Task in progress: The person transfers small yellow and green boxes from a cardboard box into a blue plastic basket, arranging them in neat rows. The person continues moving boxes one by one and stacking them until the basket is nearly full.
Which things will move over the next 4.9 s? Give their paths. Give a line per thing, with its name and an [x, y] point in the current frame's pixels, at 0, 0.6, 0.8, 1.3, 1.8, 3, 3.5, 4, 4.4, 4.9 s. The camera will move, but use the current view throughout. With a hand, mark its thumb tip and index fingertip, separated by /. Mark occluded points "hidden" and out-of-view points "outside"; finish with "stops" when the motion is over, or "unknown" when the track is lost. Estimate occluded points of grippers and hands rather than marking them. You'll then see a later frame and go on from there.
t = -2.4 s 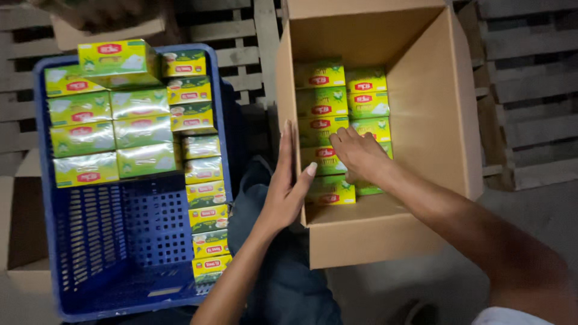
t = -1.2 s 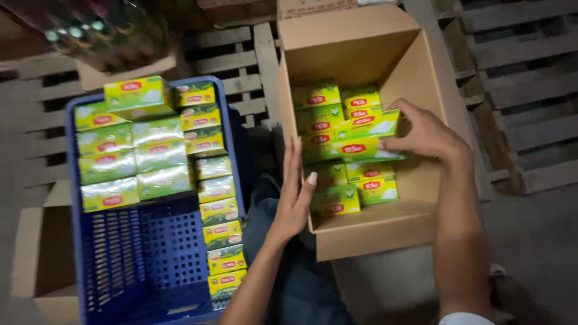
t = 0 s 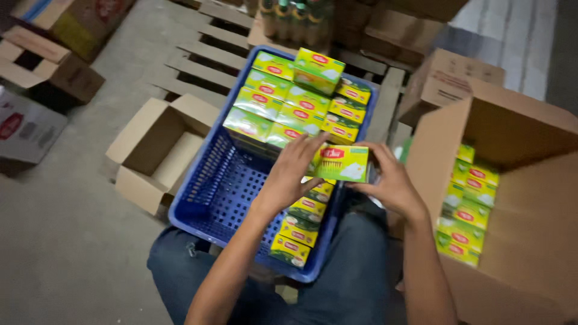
yellow and green tea box: [341, 163] [264, 123] [243, 83] [274, 57] [277, 54] stops
left hand: [325, 181]/[329, 133] [259, 145]/[263, 111] [243, 101]/[249, 68] [273, 58]/[284, 46] [271, 61]/[289, 41] [306, 120]/[303, 86] [314, 185]/[319, 165] [434, 219]/[450, 200] [441, 220]/[449, 210] [437, 220]/[445, 211]
right hand: [348, 190]/[356, 144] [300, 151]/[307, 127] [298, 151]/[297, 134] [292, 147]/[285, 139] [288, 147]/[283, 141] [301, 145]/[293, 137] [356, 225]/[345, 218] [509, 231]/[502, 226] [447, 213]/[456, 183] [443, 213]/[451, 182]

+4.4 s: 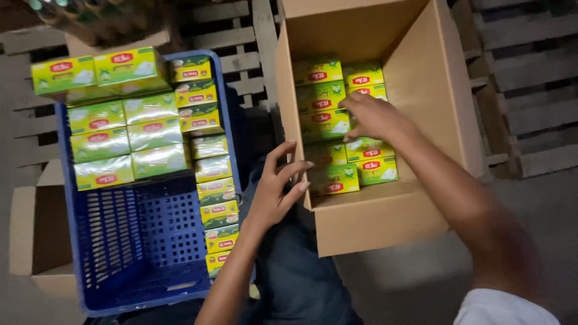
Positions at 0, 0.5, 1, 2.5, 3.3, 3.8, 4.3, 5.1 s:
yellow and green tea box: [325, 125] [322, 122] [325, 122] [349, 124] [357, 108] [176, 240] [144, 228] [119, 108]
left hand: [306, 182]/[311, 165] [304, 182]/[311, 166] [305, 181]/[314, 166] [310, 184]/[316, 167] [280, 205]/[273, 172] [201, 247]/[143, 215] [179, 229]/[145, 201] [136, 114]/[125, 88]
right hand: [346, 141]/[341, 106] [342, 143]/[334, 109] [349, 145]/[343, 111] [370, 148]/[369, 110] [374, 134]/[383, 79] [228, 228]/[198, 188] [176, 228]/[153, 189] [198, 194]/[189, 188]

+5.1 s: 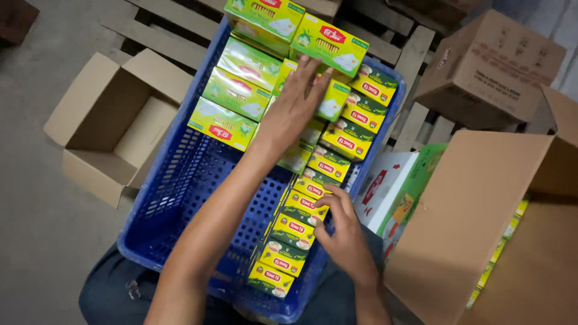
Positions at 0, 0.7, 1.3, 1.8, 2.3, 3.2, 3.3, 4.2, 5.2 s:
yellow and green tea box: [492, 213] [492, 213] [492, 213] [492, 213] [492, 213] [469, 198] [468, 200] [534, 248] [334, 270]
left hand: [308, 97]/[331, 74] [309, 92]/[341, 65] [313, 94]/[341, 67] [302, 123]/[351, 101] [463, 276]/[491, 249] outside/[503, 298] outside/[500, 298] [501, 324]/[508, 305] [307, 255]/[333, 215]
right hand: [319, 221]/[315, 210] [319, 221]/[316, 208] [314, 220]/[313, 201] [352, 269]/[349, 250] outside [470, 224]/[495, 192] [468, 226]/[493, 196] [517, 262]/[543, 225] [343, 267]/[348, 215]

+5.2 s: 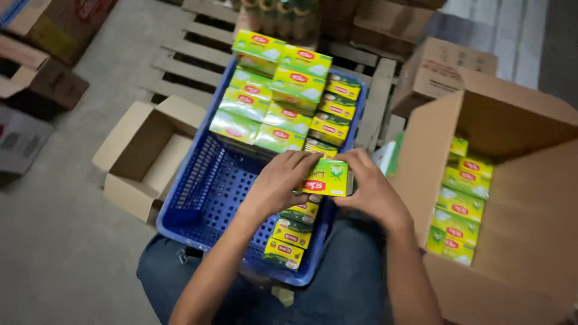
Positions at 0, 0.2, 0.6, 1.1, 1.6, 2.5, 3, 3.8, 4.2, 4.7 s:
yellow and green tea box: [322, 178] [297, 174] [242, 110] [254, 84] [254, 78] [253, 77] [253, 71] stops
left hand: [307, 198]/[320, 155] [287, 194]/[296, 153] [235, 140]/[238, 93] [249, 87]/[262, 64] [254, 87]/[276, 59] [285, 104]/[279, 59] [283, 108]/[284, 62] [445, 217]/[455, 181] [454, 206]/[471, 168] [458, 204]/[460, 175]
right hand: [335, 202]/[332, 159] [309, 196]/[308, 157] [299, 157]/[305, 128] [298, 150]/[301, 131] [297, 154]/[299, 138] [296, 164]/[298, 144] [298, 167]/[299, 147] [523, 257]/[510, 251] [491, 211]/[492, 198] [461, 172]/[472, 144]

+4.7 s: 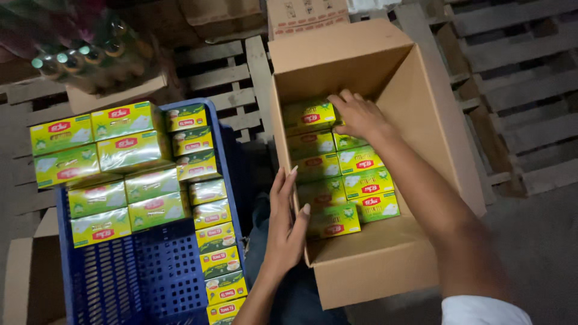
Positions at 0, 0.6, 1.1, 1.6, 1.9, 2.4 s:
yellow and green tea box: [310, 115] [332, 121] [344, 132] [324, 152] [187, 270] [114, 253]
left hand: [305, 206]/[295, 173] [307, 206]/[296, 173] [306, 207]/[293, 169] [272, 236]/[246, 193] [223, 263]/[175, 220] [157, 250]/[133, 216]
right hand: [336, 130]/[330, 99] [351, 137]/[344, 100] [359, 147]/[352, 111] [355, 160]/[358, 94] [250, 249]/[211, 197] [166, 233]/[164, 190]

